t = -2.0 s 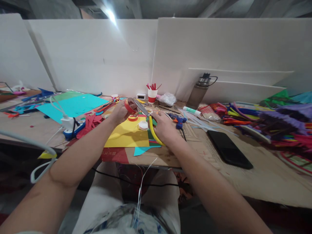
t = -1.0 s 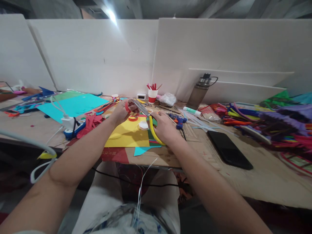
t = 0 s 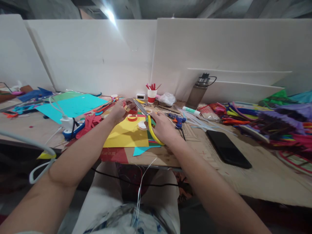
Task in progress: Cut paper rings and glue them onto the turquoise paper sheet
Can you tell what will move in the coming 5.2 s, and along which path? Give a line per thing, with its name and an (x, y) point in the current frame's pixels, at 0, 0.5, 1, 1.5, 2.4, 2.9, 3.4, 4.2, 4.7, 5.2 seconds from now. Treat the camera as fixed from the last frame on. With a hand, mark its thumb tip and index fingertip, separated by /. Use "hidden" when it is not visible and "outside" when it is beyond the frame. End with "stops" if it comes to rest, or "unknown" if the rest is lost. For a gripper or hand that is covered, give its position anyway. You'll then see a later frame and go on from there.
yellow-handled scissors: (149, 118) (149, 119) (149, 119) (149, 119) (157, 116) (157, 115) (156, 117) stops
larger red paper ring: (129, 106) (132, 110) (130, 107) (132, 111) (129, 111) (131, 105) (128, 107) (129, 108) (130, 116) (128, 116)
left hand: (137, 103)/(136, 105) (139, 107)/(137, 108) (136, 102)/(135, 105) (140, 107)/(138, 109) (137, 111)/(135, 112) (130, 105)/(129, 102) (125, 109)/(126, 106) (126, 110)/(128, 105) (131, 113)/(131, 114) (134, 117)/(131, 117)
right hand: (147, 122)/(147, 115) (148, 122)/(147, 116) (148, 122)/(147, 116) (147, 122)/(147, 116) (151, 115)/(152, 118) (148, 113)/(150, 119) (148, 118)/(150, 121) stops

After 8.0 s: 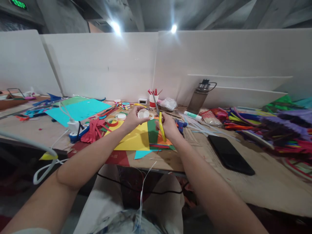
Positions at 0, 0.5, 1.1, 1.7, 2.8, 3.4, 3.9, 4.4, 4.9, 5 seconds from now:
white paper cup bottom: (143, 114) (144, 108) (144, 105) (139, 105) (142, 106) stops
left hand: (150, 119)/(145, 108) (149, 113)/(148, 103) (150, 110)/(144, 100) (147, 109)/(136, 99) (149, 112)/(144, 101) (145, 107)/(143, 99) (146, 110)/(145, 103) (142, 105)/(143, 101) (141, 107)/(143, 106) (140, 106)/(143, 106)

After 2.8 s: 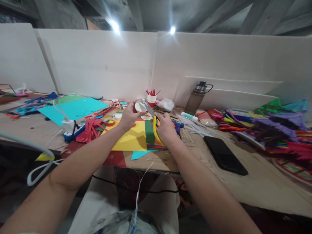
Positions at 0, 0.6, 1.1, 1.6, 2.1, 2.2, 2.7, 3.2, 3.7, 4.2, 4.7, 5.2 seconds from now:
left hand: (147, 112)/(142, 101) (143, 107)/(141, 99) (144, 110)/(143, 103) (140, 105)/(141, 101) (139, 107)/(141, 106) (138, 106)/(141, 106) (134, 98)/(140, 102) (133, 98)/(138, 104) (132, 97)/(138, 101) (134, 100)/(139, 104) (132, 96)/(138, 103) (136, 102)/(140, 105)

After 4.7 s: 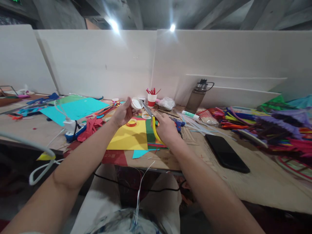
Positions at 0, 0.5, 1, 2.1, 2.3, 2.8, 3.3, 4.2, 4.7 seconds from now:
left hand: (132, 95)/(139, 102) (136, 101)/(140, 104) (133, 100)/(137, 104) (133, 99)/(139, 105) (132, 98)/(139, 105) (131, 96)/(140, 103) (133, 98)/(141, 106) (134, 99)/(139, 106) (131, 97)/(138, 105)

